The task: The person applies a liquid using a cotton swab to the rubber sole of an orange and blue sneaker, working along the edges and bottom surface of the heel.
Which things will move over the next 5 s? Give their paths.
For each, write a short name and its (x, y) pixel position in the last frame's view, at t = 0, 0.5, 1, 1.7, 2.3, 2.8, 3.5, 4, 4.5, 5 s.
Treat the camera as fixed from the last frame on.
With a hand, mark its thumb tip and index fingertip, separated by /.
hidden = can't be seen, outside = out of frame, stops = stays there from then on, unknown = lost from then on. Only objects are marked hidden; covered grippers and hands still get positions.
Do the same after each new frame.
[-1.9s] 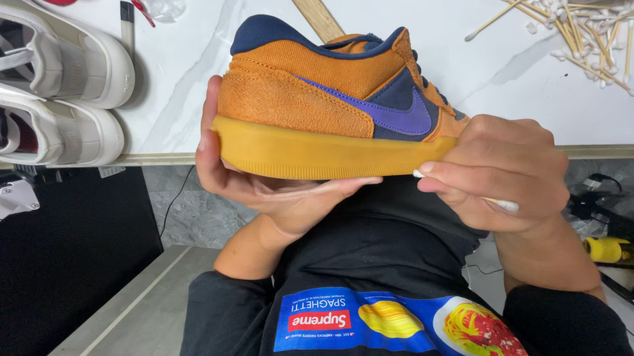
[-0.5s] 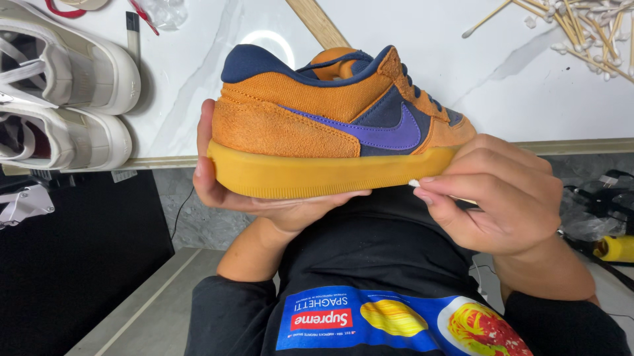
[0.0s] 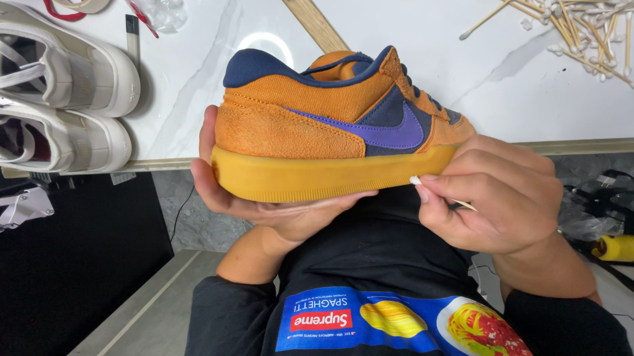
orange and blue sneaker: (339, 131) (333, 115) (313, 122) (329, 123) (318, 122) (327, 115) (316, 74) (325, 105) (309, 114) (305, 113)
cotton swab: (452, 196) (452, 181) (364, 201) (357, 214) (485, 121) (484, 112) (504, 117) (478, 173) (400, 145) (389, 153)
left hand: (370, 196)/(198, 169) (354, 185)/(194, 145) (365, 191)/(217, 158) (381, 189)/(242, 171) (333, 178)/(207, 115) (320, 173)/(214, 62) (252, 107)/(218, 53) (259, 159)/(240, 84) (312, 177)/(293, 140) (307, 176)/(283, 141)
right hand: (417, 169)/(436, 176) (427, 169)/(439, 162) (345, 191)/(347, 186) (338, 201)/(336, 206) (504, 113)/(506, 112) (504, 104)/(500, 105) (504, 122)/(502, 103) (480, 176)/(485, 171) (402, 149)/(406, 148) (391, 161)/(397, 164)

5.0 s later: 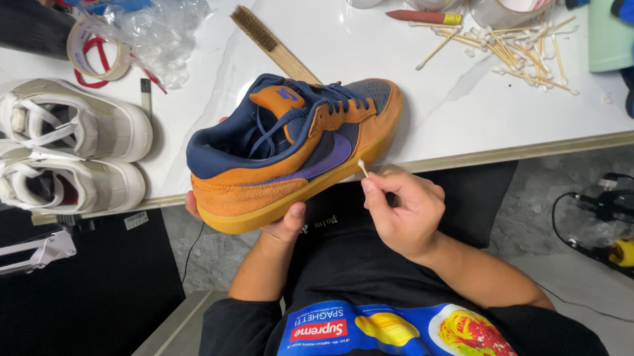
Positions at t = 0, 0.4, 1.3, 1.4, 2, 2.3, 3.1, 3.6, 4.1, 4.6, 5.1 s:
orange and blue sneaker: (295, 150) (283, 150) (279, 140) (284, 143) (288, 142) (298, 141) (298, 146) (303, 153) (306, 154) (302, 150) (299, 158)
cotton swab: (368, 176) (393, 132) (346, 162) (372, 143) (333, 172) (323, 189) (328, 196) (361, 166) (491, 97) hidden hidden
wooden-handled wire brush: (279, 51) (279, 51) (279, 51) (279, 51) (279, 51) (279, 51) (257, 85) (257, 91) (255, 95) (229, 139) (220, 159)
left hand: (302, 206)/(278, 176) (277, 201)/(190, 185) (265, 189)/(184, 170) (264, 192)/(184, 172) (282, 192)/(193, 184) (310, 194)/(209, 196) (319, 201)/(210, 196) (330, 208)/(218, 208) (333, 206)/(219, 205) (333, 200)/(221, 207) (332, 203)/(223, 214)
right hand: (370, 183)/(376, 185) (392, 137)/(391, 140) (351, 169)/(352, 169) (371, 147)/(367, 155) (344, 170)/(348, 174) (329, 193)/(335, 195) (334, 201)/(338, 201) (367, 167)/(360, 181) (491, 105)/(484, 112) (567, 70)/(566, 65) outside

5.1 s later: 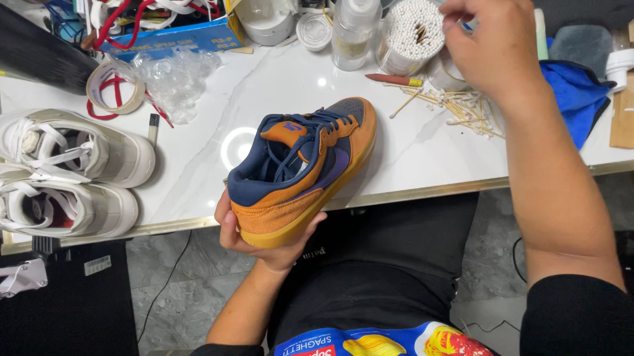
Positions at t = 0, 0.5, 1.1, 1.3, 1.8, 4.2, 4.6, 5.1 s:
orange and blue sneaker: (299, 170) (299, 158) (305, 154) (305, 156) (324, 187) (332, 156) stops
cotton swab: hidden hidden (414, 33) (426, 12) (440, 29) hidden outside outside
wooden-handled wire brush: (229, 172) (218, 190) (226, 189) (226, 189) (266, 167) (247, 116) (246, 89) (239, 86)
left hand: (325, 213)/(234, 215) (332, 200)/(229, 197) (338, 197)/(241, 184) (337, 198)/(239, 187) (342, 243)/(258, 243) (329, 53)/(307, 12) outside outside
right hand: (451, 24)/(447, 17) (415, 41)/(423, 34) (435, 27)/(425, 21) (452, 6)/(444, 2) outside/(445, 0) unknown

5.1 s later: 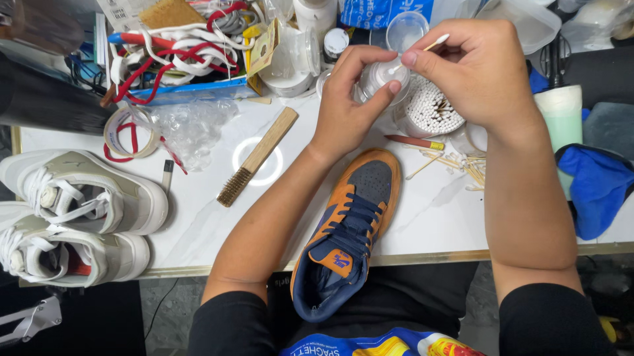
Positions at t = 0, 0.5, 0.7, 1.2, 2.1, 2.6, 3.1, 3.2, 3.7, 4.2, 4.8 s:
orange and blue sneaker: (347, 232) (347, 232) (347, 232) (347, 232) (347, 232) (347, 232) (347, 232) (347, 232) (352, 234) (350, 292) (334, 288)
cotton swab: (420, 53) (417, 50) (419, 49) (421, 56) (421, 64) (424, 68) (419, 61) (420, 97) (424, 240) outside outside
left hand: (399, 85)/(391, 57) (393, 83)/(384, 60) (394, 81)/(382, 60) (396, 85)/(386, 58) (395, 84)/(386, 57) (398, 86)/(388, 60) (259, 159)/(267, 173) (244, 198)/(246, 215) outside/(344, 325) outside/(255, 306) outside/(247, 320)
right hand: (408, 54)/(412, 53) (402, 53)/(412, 57) (406, 58)/(411, 55) (414, 67)/(412, 54) (414, 69)/(418, 62) (414, 75)/(420, 67) (432, 70)/(438, 71) (451, 77)/(452, 90) (430, 243)/(424, 246) outside outside

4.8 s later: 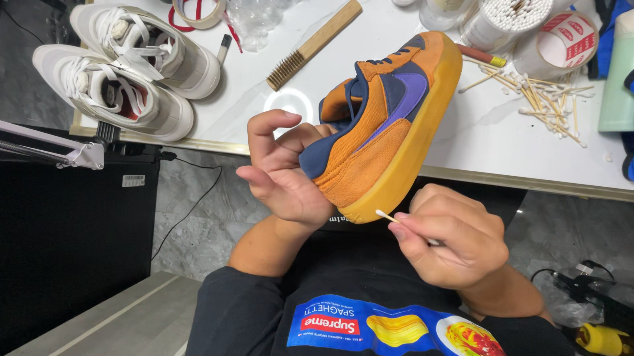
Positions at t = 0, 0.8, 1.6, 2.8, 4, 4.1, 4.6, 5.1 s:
orange and blue sneaker: (384, 129) (380, 120) (372, 112) (390, 123) (372, 124) (372, 127) (460, 198) (382, 221)
cotton swab: (408, 227) (413, 210) (424, 198) (430, 171) (405, 237) (432, 231) (633, 116) (436, 198)
left hand: (238, 179)/(295, 126) (239, 196)/(294, 134) (271, 242)/(306, 162) (238, 238)/(290, 163) (275, 245)/(331, 153) (275, 232)/(331, 144) (379, 292)/(388, 168) (376, 199)/(364, 162)
right hand: (403, 212)/(411, 209) (399, 205)/(409, 208) (406, 194)/(416, 201) (423, 184)/(427, 195) (404, 226)/(412, 226) (417, 218)/(428, 221) (608, 152)/(560, 156) (437, 204)/(434, 200)

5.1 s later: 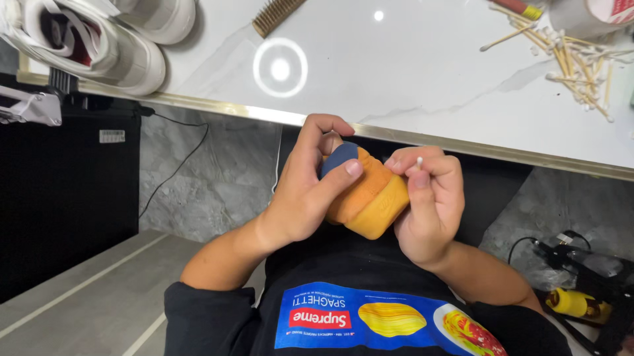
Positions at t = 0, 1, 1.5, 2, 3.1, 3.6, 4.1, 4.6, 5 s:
orange and blue sneaker: (365, 193) (360, 178) (362, 180) (364, 179) (366, 182) (365, 178) (370, 190) stops
cotton swab: (419, 166) (421, 211) (413, 220) (412, 221) (413, 218) (417, 215) (421, 216) (418, 219) (418, 223)
left hand: (357, 167)/(346, 130) (382, 234)/(372, 142) (380, 232)/(372, 143) (387, 232)/(376, 144) (386, 233)/(375, 155) (385, 229)/(372, 151) (394, 237)/(377, 167) (391, 243)/(375, 174) (390, 241)/(374, 172)
right hand: (420, 172)/(417, 169) (406, 208)/(414, 206) (395, 217)/(408, 215) (392, 218)/(406, 214) (397, 217)/(407, 210) (398, 212)/(410, 211) (403, 210)/(416, 210) (399, 216)/(415, 215) (398, 220)/(412, 218)

